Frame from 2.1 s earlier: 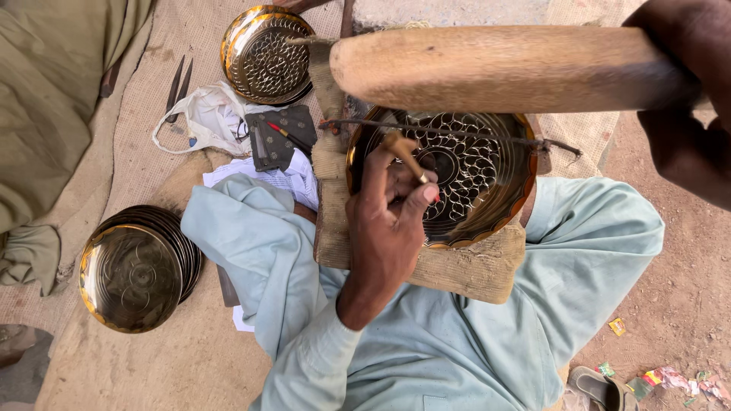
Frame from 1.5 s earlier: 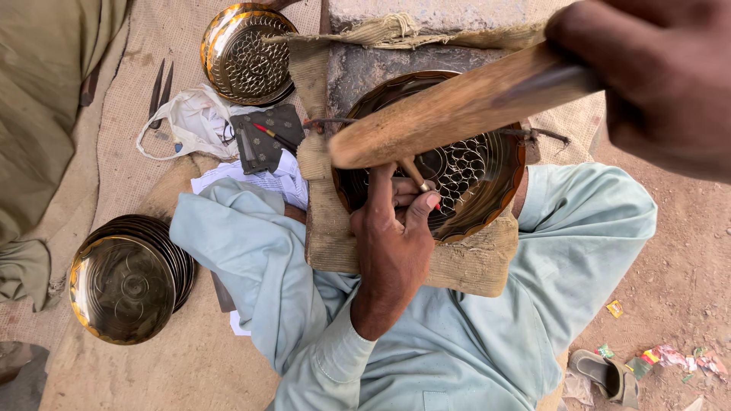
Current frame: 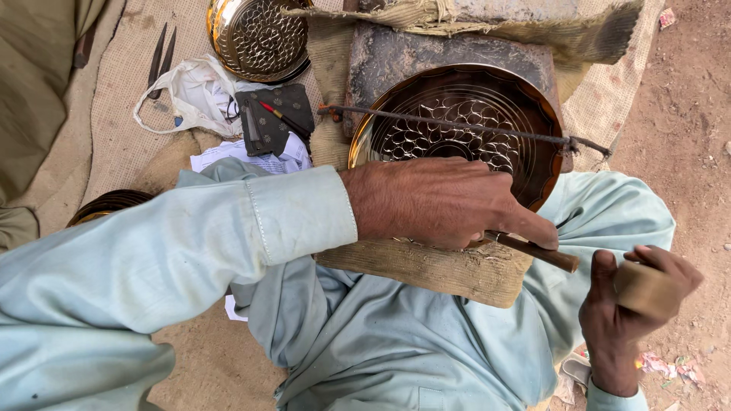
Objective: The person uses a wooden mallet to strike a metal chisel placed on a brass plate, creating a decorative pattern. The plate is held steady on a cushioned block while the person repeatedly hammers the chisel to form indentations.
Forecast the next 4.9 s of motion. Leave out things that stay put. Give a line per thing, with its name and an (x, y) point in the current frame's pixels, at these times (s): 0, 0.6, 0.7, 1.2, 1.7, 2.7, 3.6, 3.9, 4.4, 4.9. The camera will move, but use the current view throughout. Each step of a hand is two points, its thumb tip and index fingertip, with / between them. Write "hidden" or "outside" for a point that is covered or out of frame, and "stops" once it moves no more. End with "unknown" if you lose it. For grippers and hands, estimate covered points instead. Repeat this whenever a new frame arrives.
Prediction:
wooden mallet: (646, 290) (603, 264) (675, 288) (584, 217) (630, 229) (557, 45) (612, 142) (703, 206) (600, 245) (682, 280)
wooden-handled chisel: (528, 248) (526, 241) (528, 241) (536, 230) (536, 216) (420, 153) (497, 169) (531, 190) (533, 197) (537, 209)
left hand: (489, 224)/(556, 242) (478, 227)/(559, 233) (476, 225)/(555, 231) (491, 225)/(573, 220) (479, 203)/(560, 203) (453, 171)/(414, 133) (465, 184)/(511, 128) (485, 196)/(567, 169) (497, 196)/(581, 179) (490, 192)/(580, 201)
right hand: (594, 251)/(631, 253) (586, 255)/(634, 249) (589, 255)/(635, 250) (572, 248)/(604, 241) (625, 231)/(665, 219) (667, 76)/(666, 20) (671, 170)/(684, 156) (640, 235)/(658, 236) (601, 268)/(640, 260) (603, 273)/(631, 277)

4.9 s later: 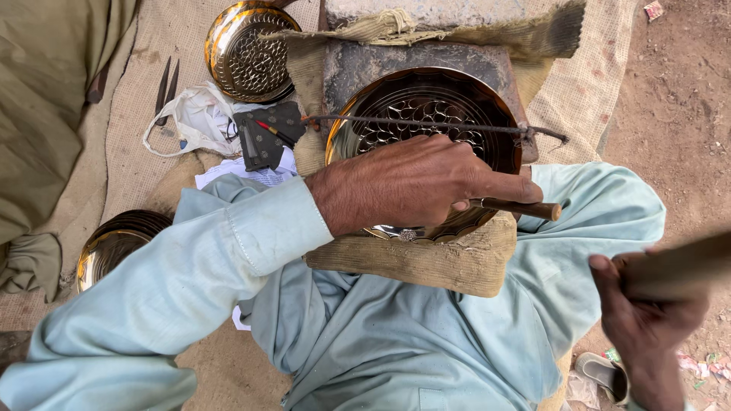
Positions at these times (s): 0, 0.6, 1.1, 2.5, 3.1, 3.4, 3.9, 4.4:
wooden mallet: (680, 269) (662, 142) (690, 141) (644, 108) (668, 175) (693, 185) (523, 63) (463, 87)
wooden-handled chisel: (511, 207) (467, 165) (477, 160) (427, 118) (506, 171) (510, 161) (402, 138) (400, 152)
left hand: (466, 195)/(548, 196) (448, 187)/(479, 136) (444, 181)/(485, 128) (436, 151)/(436, 81) (438, 160)/(533, 155) (439, 155)/(524, 135) (418, 145)/(399, 121) (411, 154)/(381, 142)
right hand: (601, 268)/(629, 270) (634, 208)/(653, 184) (650, 193)/(662, 179) (658, 183)/(665, 179) (634, 206)/(661, 189) (652, 181)/(673, 166) (645, 150)/(665, 128) (644, 133)/(663, 108)

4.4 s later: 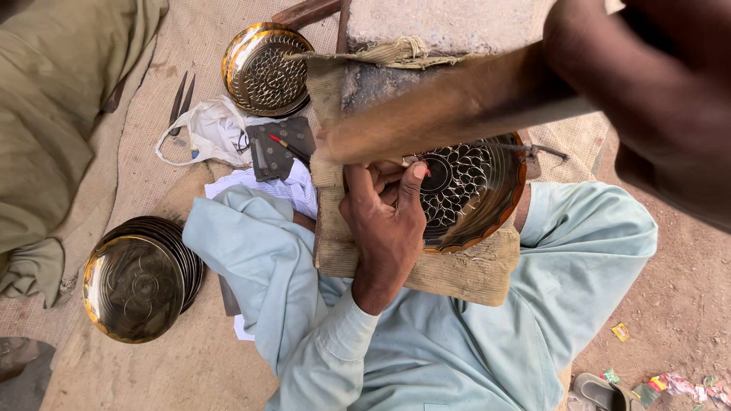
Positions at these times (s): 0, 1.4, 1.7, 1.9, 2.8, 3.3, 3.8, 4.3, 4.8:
wooden mallet: (468, 105) (571, 71) (566, 71) (599, 73) (673, 136) (569, 128) (588, 139) (618, 134) (644, 130)
wooden-handled chisel: (411, 162) (326, 82) (326, 92) (345, 99) (489, 147) (481, 156) (476, 136) (509, 129) (513, 132)
thin dark metal rod: (457, 142) (444, 133) (442, 128) (461, 120) (429, 109) stops
left hand: (422, 164)/(394, 153) (336, 128)/(339, 73) (344, 131)/(336, 79) (372, 149)/(361, 94) (456, 167)/(496, 122) (455, 174)/(492, 129) (460, 163)/(489, 110) (477, 157)/(511, 101) (474, 154)/(514, 103)
right hand: (638, 154)/(656, 131) (528, 157)/(542, 132) (530, 148)/(544, 109) (555, 154)/(578, 124) (635, 175)/(643, 183) (617, 188)/(619, 181) (616, 194)/(635, 169) (647, 159)/(651, 164) (641, 175)/(655, 177)

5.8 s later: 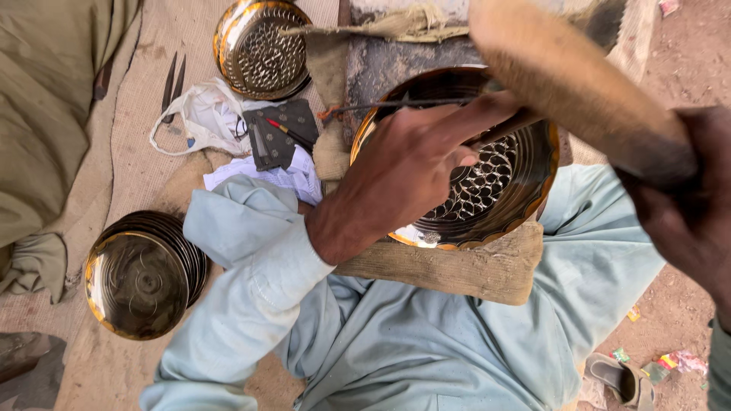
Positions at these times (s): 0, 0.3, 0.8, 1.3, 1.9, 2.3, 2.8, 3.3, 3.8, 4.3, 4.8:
wooden mallet: (583, 91) (619, 74) (572, 76) (696, 9) (561, 18) (499, 23) (669, 20) (587, 18) (495, 10) (612, 48) (624, 54)
wooden-handled chisel: (505, 128) (390, 147) (430, 105) (445, 98) (442, 92) (442, 103) (448, 119) (440, 114) (436, 124) (476, 103) (514, 99)
left hand: (470, 146)/(501, 89) (411, 163)/(388, 106) (448, 138)/(430, 67) (453, 129)/(440, 69) (451, 133)/(427, 67) (451, 135)/(430, 74) (453, 145)/(440, 91) (450, 147)/(431, 91) (451, 154)/(427, 101) (463, 138)/(485, 64) (477, 126)/(541, 61)
right hand: (612, 164)/(649, 135) (561, 165)/(592, 149) (561, 197)/(590, 175) (626, 92)/(664, 22) (639, 82)/(653, 22) (641, 85)/(647, 31) (650, 86)/(645, 37) (661, 69)/(637, 23) (648, 86)/(627, 23) (650, 132)/(687, 80) (658, 122)/(725, 96)

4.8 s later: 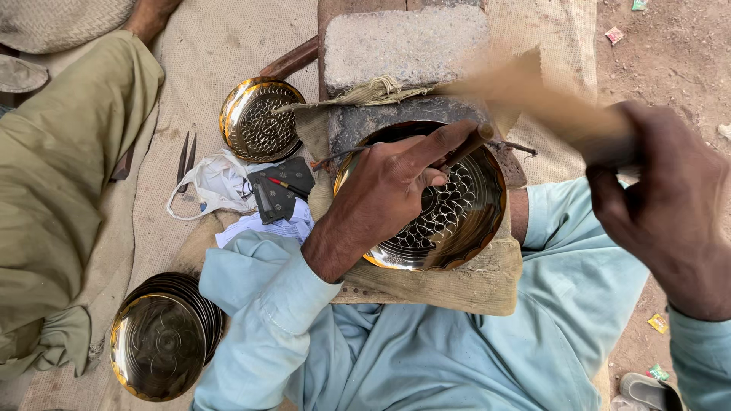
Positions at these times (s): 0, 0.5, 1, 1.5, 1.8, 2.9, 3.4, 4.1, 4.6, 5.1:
wooden mallet: (548, 106) (528, 126) (540, 119) (650, 94) (514, 132) (529, 120) (505, 163) (557, 56) (448, 89) (448, 125)
wooden-handled chisel: (463, 151) (455, 159) (454, 158) (456, 162) (449, 170) (398, 171) (386, 136) (409, 165) (407, 161) (407, 177)
left hand: (439, 174)/(474, 122) (441, 177)/(469, 120) (438, 181)/(459, 128) (439, 187)/(465, 134) (434, 186)/(462, 142) (407, 192)/(393, 145) (398, 168)/(375, 115) (418, 187)/(400, 142) (416, 187)/(397, 142) (416, 191)/(395, 153)
right hand: (587, 155)/(633, 131) (580, 149)/(615, 115) (573, 158)/(616, 125) (575, 162)/(624, 136) (577, 161)/(615, 123) (545, 181)/(577, 151) (494, 234)/(508, 201) (540, 119)/(541, 58) (552, 106)/(538, 50) (541, 116)/(522, 66)

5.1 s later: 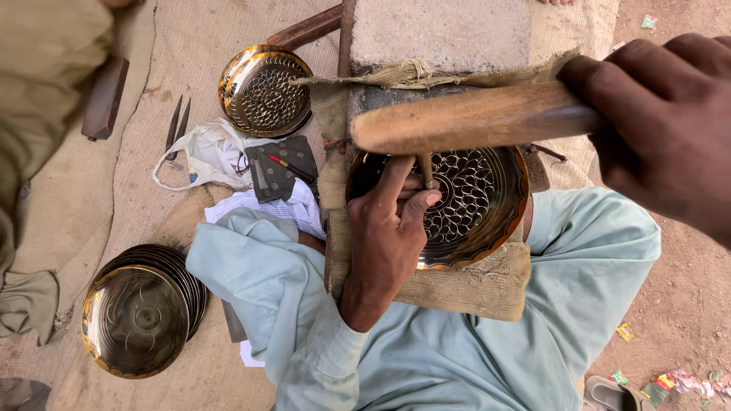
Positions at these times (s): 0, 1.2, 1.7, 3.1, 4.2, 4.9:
wooden mallet: (480, 120) (552, 36) (555, 37) (539, 113) (505, 69) (487, 134)
wooden-handled chisel: (427, 171) (431, 135) (427, 138) (403, 156) (415, 161) (415, 177)
left hand: (435, 186)/(419, 144) (438, 162)/(426, 110) (434, 165)/(418, 114) (420, 192)/(411, 127) (427, 183)/(409, 139) (430, 188)/(407, 156)
right hand: (581, 121)/(575, 64) (602, 89)/(610, 35) (595, 101)/(607, 51) (516, 203)/(551, 188) (608, 115)/(590, 80) (621, 140)/(607, 112)

